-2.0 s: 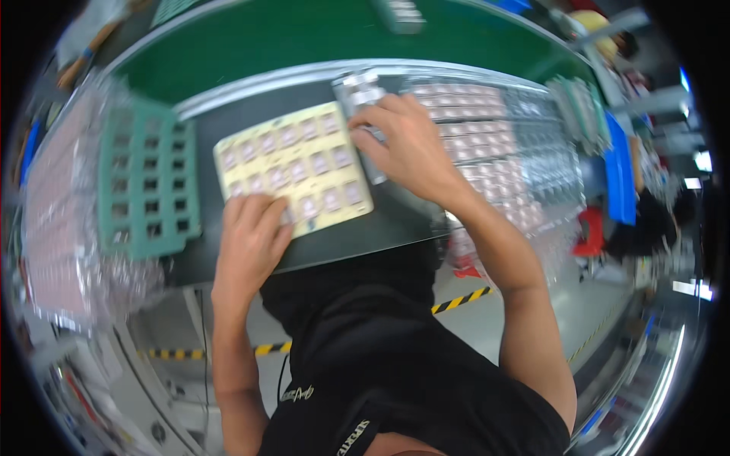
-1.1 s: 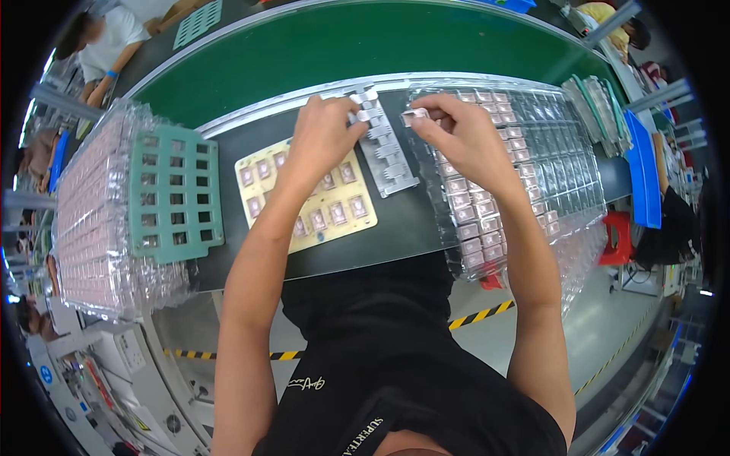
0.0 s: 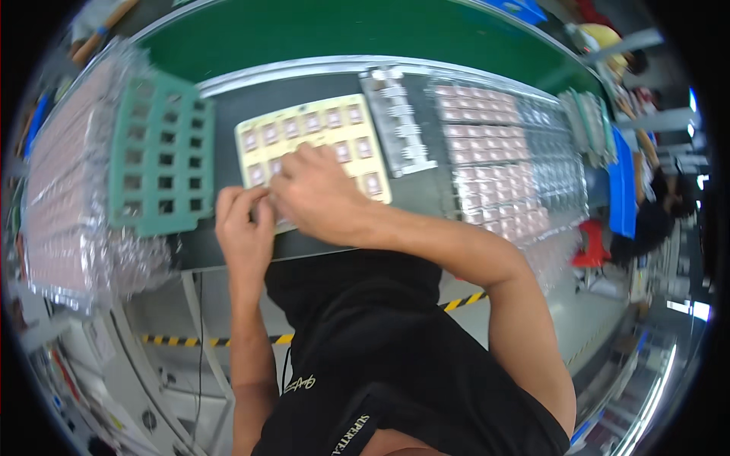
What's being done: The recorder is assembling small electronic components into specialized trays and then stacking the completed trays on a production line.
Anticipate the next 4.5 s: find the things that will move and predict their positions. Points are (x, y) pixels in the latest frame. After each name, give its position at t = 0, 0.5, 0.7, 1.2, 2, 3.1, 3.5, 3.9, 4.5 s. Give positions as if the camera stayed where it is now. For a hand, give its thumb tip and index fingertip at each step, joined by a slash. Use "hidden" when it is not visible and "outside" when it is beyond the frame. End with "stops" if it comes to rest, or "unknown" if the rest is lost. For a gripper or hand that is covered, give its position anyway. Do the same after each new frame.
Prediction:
green perforated cover plate: (162, 154) (162, 154) (162, 154) (162, 154) (162, 154) (168, 159) (167, 169) (207, 156) (324, 144)
small pink component: (329, 179) (299, 200) (289, 207) stops
small pink component: (280, 175) (272, 201) (269, 211) (262, 213) stops
left hand: (260, 203)/(260, 194) (258, 206)/(256, 198) (262, 202)/(263, 192) (290, 217)/(280, 195) (193, 225)/(174, 235) (181, 211)/(174, 218) (190, 225)/(184, 235) (234, 225)/(216, 220) (260, 228)/(255, 222)
right hand: (284, 201)/(286, 192) (286, 205)/(290, 194) (292, 194)/(293, 183) (336, 195)/(337, 181) (390, 186)/(389, 173) (410, 173)/(409, 162) (405, 160)/(401, 147) (384, 103)/(378, 99) (454, 63)/(408, 69)

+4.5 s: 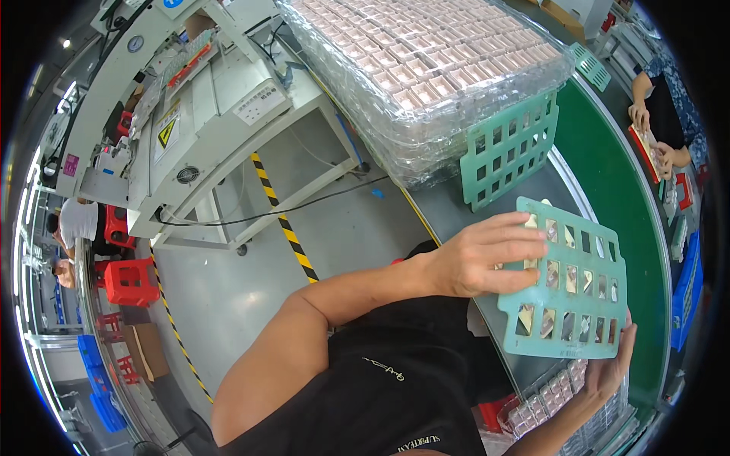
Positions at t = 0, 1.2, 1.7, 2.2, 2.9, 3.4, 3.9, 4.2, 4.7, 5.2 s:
pale yellow slotted tray: (555, 277) (555, 277) (555, 277) (555, 277) (545, 274) (536, 271) (512, 279) (521, 277) (625, 230) (605, 148)
green perforated cover plate: (567, 279) (554, 274) (555, 273) (557, 273) (553, 273) (543, 268) (515, 273) (524, 270) (634, 223) (608, 140)
left hand: (522, 275)/(530, 272) (498, 220)/(507, 201) (502, 218)/(509, 201) (503, 220)/(508, 202) (502, 228)/(500, 215) (496, 226)/(492, 229) (490, 233)/(481, 239) (503, 231)/(496, 242) (525, 245)/(526, 239) (520, 248)/(518, 245)
right hand: (636, 326)/(621, 300) (553, 328)/(561, 323) (554, 326)/(563, 322) (550, 329)/(566, 318) (533, 335)/(556, 323) (536, 340)/(559, 327) (546, 334)/(527, 321) (557, 329)/(547, 315) (645, 277)/(639, 267) (626, 171)/(621, 167)

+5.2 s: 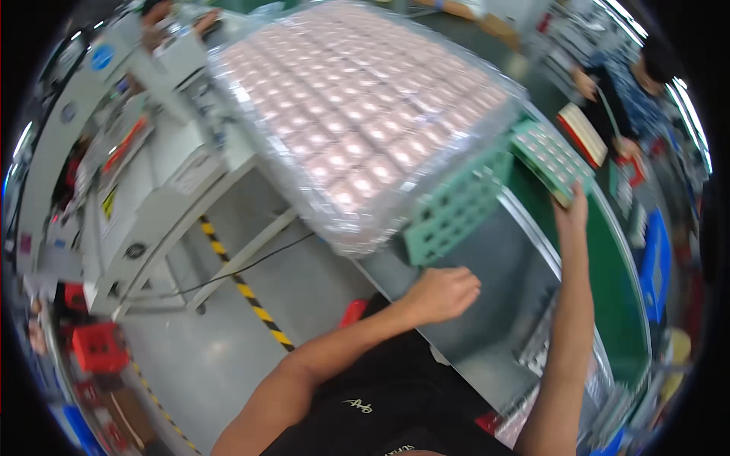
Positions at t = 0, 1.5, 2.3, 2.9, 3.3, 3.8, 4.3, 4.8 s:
pale yellow slotted tray: (550, 166) (530, 147) stops
green perforated cover plate: (553, 158) (533, 140) stops
small pink component: (571, 300) (571, 300) (571, 300) (571, 300) (571, 300) (571, 300) (571, 302) (590, 314)
left hand: (473, 291)/(470, 288) (476, 294)/(472, 290) (456, 280)/(458, 278) (453, 278)/(455, 276) (528, 284)/(534, 277) (556, 293)/(563, 288) (553, 295)/(559, 285) (559, 294)/(565, 286)
right hand: (573, 178)/(567, 174) (598, 198)/(593, 213) (601, 292)/(599, 292) (605, 294)/(606, 302) (605, 296)/(610, 300) (605, 294)/(610, 294) (560, 309)/(566, 299) (578, 308)/(585, 302)

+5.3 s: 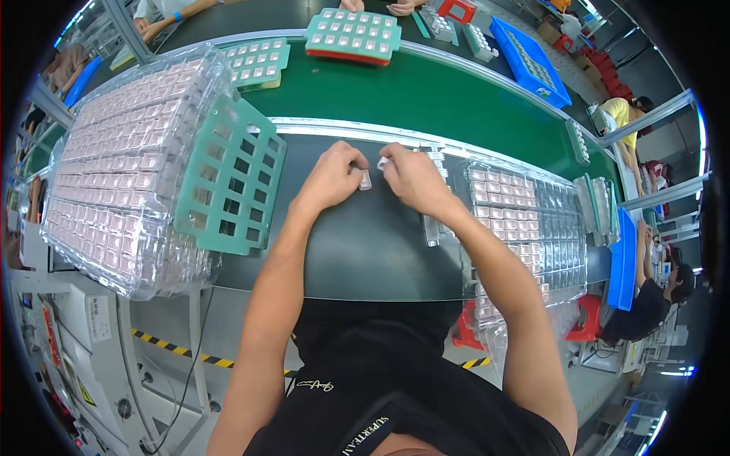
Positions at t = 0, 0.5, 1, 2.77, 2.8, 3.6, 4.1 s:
silver metal fixture bar: (435, 196) (435, 196) (435, 196) (435, 196) (435, 196) (488, 182) (589, 214)
small pink component: (384, 163) (382, 169) (366, 176) hidden hidden hidden hidden
left hand: (354, 170)/(362, 163) (361, 183)/(364, 170) (357, 181)/(359, 164) (346, 160)/(346, 158) (345, 161)/(345, 159) (336, 155)/(336, 152) (321, 152)/(320, 149)
right hand: (387, 164)/(385, 155) (386, 164)/(387, 159) (372, 177)/(381, 176) (503, 204)/(505, 186) (483, 204)/(488, 182) (501, 194)/(513, 159) (601, 219)/(610, 213)

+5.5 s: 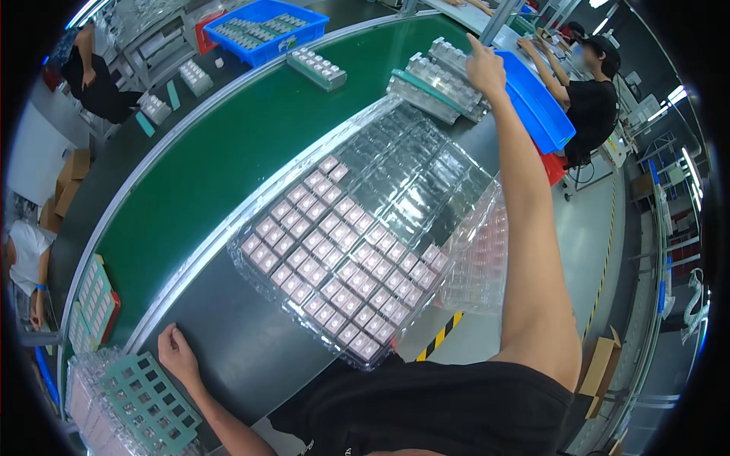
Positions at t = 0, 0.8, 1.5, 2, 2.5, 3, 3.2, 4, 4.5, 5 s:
green perforated cover plate: (152, 405) (152, 405) (186, 305) (421, 172) (480, 116) (487, 123) stops
silver metal fixture bar: (459, 63) (504, 61) (504, 61) (504, 61) (504, 61) hidden hidden hidden hidden hidden
clear plastic tray half filled with pink components: (363, 228) (372, 213) (362, 233) (362, 233) (362, 233) (369, 228) (364, 228) (363, 246) stops
left hand: (172, 330)/(171, 325) (245, 387)/(232, 386) (242, 344)/(224, 337) (369, 244)/(372, 212) (227, 285)/(212, 273) (240, 253)/(222, 243) (245, 235)/(230, 224) (223, 214)/(225, 210) stops
right hand: (470, 58)/(469, 40) (463, 138)/(460, 133) (465, 141)/(462, 129) (445, 156)/(419, 151) (507, 119)/(505, 126) (446, 130)/(438, 127) (456, 121)/(447, 122) (459, 118)/(455, 112) stops

